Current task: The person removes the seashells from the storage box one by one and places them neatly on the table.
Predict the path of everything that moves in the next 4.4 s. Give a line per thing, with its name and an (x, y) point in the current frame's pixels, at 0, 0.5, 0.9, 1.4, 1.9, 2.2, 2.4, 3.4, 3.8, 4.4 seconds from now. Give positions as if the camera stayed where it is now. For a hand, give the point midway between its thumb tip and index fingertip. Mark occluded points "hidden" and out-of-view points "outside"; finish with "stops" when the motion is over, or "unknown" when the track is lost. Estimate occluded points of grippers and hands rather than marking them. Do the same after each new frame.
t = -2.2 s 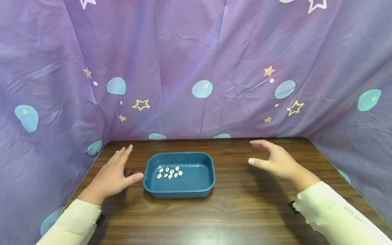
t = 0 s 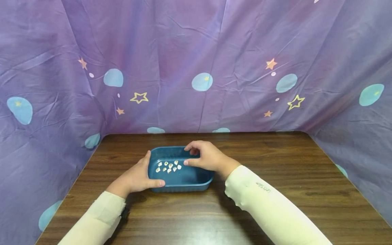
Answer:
right hand: (191, 156) (185, 159) (180, 161) (182, 165) (184, 167) (185, 167) stops

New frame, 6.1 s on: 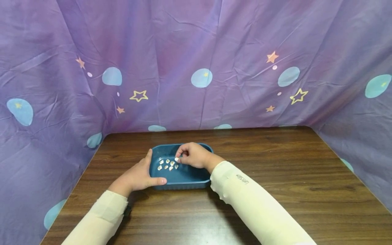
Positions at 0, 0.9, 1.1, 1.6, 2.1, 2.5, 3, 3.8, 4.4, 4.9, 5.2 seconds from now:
small white seashell: (177, 159) (191, 146) (198, 145) (214, 144) (222, 149) (223, 155) (223, 159) stops
right hand: (183, 159) (198, 147) (205, 146) (220, 145) (228, 149) (229, 155) (230, 159) (228, 156) (206, 147) (192, 150) (187, 154)

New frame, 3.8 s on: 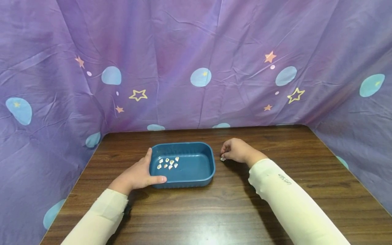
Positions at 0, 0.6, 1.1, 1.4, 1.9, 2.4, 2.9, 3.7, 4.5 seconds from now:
right hand: (227, 155) (205, 145) (192, 149) (186, 153) (182, 158) (183, 163) (183, 165) (187, 167) (187, 168)

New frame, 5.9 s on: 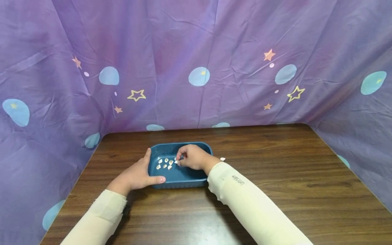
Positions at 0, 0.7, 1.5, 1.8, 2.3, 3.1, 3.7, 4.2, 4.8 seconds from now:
small white seashell: (176, 162) (182, 149) (211, 143) (220, 145) (228, 153) (228, 158) stops
right hand: (184, 161) (189, 149) (217, 144) (226, 146) (234, 153) (235, 158) (232, 155) (208, 147) (187, 152)

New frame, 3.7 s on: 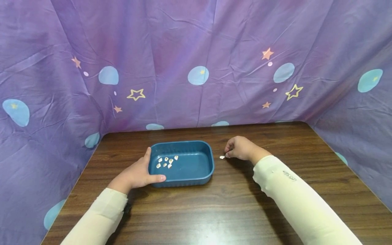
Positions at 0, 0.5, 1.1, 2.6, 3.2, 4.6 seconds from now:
small white seashell: (176, 158) (176, 158) (176, 158) (176, 158) (178, 160) (180, 165)
right hand: (231, 154) (208, 145) (187, 150) (182, 159) (185, 162) (187, 165)

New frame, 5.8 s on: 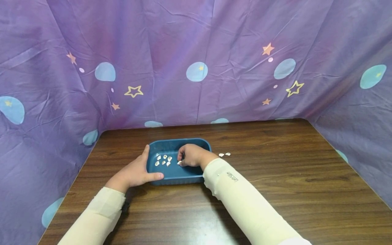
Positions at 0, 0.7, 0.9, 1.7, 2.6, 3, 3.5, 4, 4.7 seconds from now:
small white seashell: (179, 163) (177, 160) (177, 159) (182, 145) (223, 139) (231, 144) (234, 151) stops
right hand: (186, 162) (184, 161) (183, 159) (188, 145) (228, 140) (235, 144) (239, 151) (239, 154) (233, 147)

